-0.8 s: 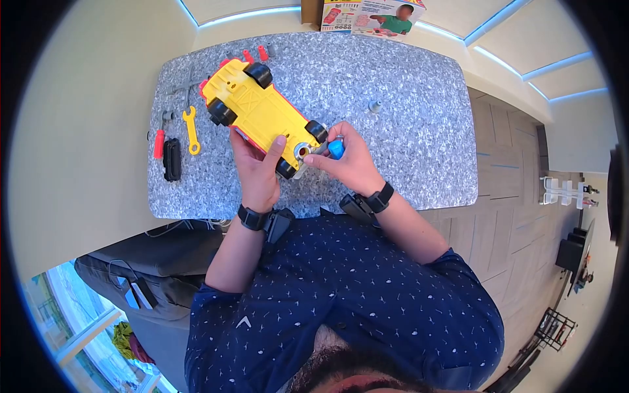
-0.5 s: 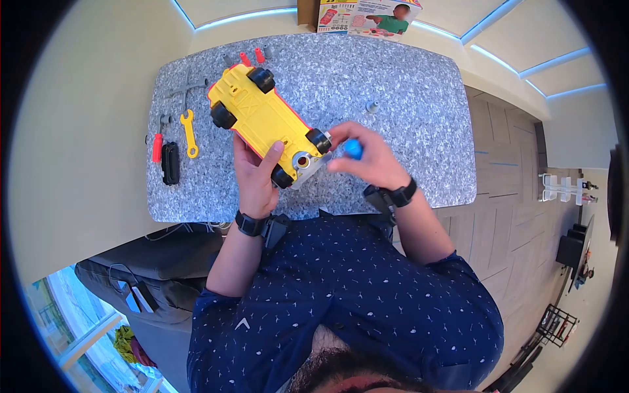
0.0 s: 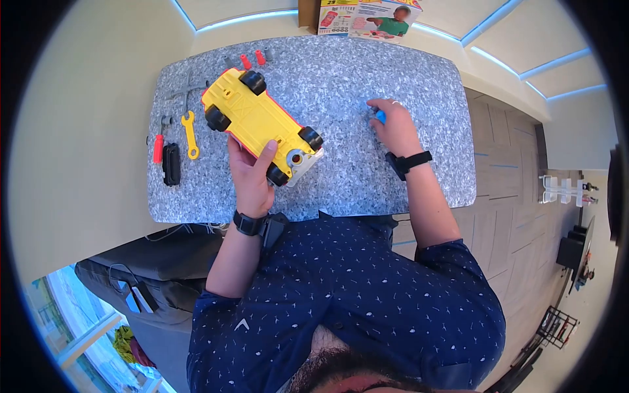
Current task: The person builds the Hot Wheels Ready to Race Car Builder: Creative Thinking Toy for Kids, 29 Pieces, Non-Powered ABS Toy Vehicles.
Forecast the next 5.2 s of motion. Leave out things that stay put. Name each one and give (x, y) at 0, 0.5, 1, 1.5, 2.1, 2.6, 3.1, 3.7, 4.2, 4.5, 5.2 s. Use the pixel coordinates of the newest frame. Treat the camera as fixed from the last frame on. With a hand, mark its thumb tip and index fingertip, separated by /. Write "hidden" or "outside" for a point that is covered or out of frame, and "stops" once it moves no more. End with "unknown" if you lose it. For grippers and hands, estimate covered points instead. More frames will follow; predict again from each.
red and yellow toy car: (258, 124) (266, 121) (253, 121) (251, 122) (251, 114) (248, 115) (249, 115) (248, 131) (290, 106) (302, 108) (309, 105)
blue-handled toy screwdriver: (380, 116) (330, 162) (347, 159) (336, 161) (330, 166) (328, 168) (327, 171) (337, 167) (378, 136) (382, 133) (372, 125)
gray plastic screw: (342, 132) (308, 159) (300, 156) (298, 158) (295, 157) (293, 157) (295, 159) (303, 160) hidden hidden hidden
left hand: (272, 143)/(246, 120) (288, 147)/(249, 120) (279, 143)/(235, 121) (283, 149)/(234, 127) (285, 150)/(230, 126) (283, 152)/(228, 127) (283, 153)/(230, 129) (277, 174)/(265, 143) (299, 152)/(265, 96) (299, 132)/(301, 85) (307, 134)/(303, 75)
right hand: (370, 120)/(366, 102) (314, 157)/(314, 144) (352, 164)/(360, 150) (336, 164)/(354, 158) (328, 171)/(343, 157) (323, 170)/(339, 164) (319, 176)/(334, 167) (328, 175)/(342, 164) (373, 141)/(378, 128) (375, 132)/(386, 126) (363, 122)/(376, 116)

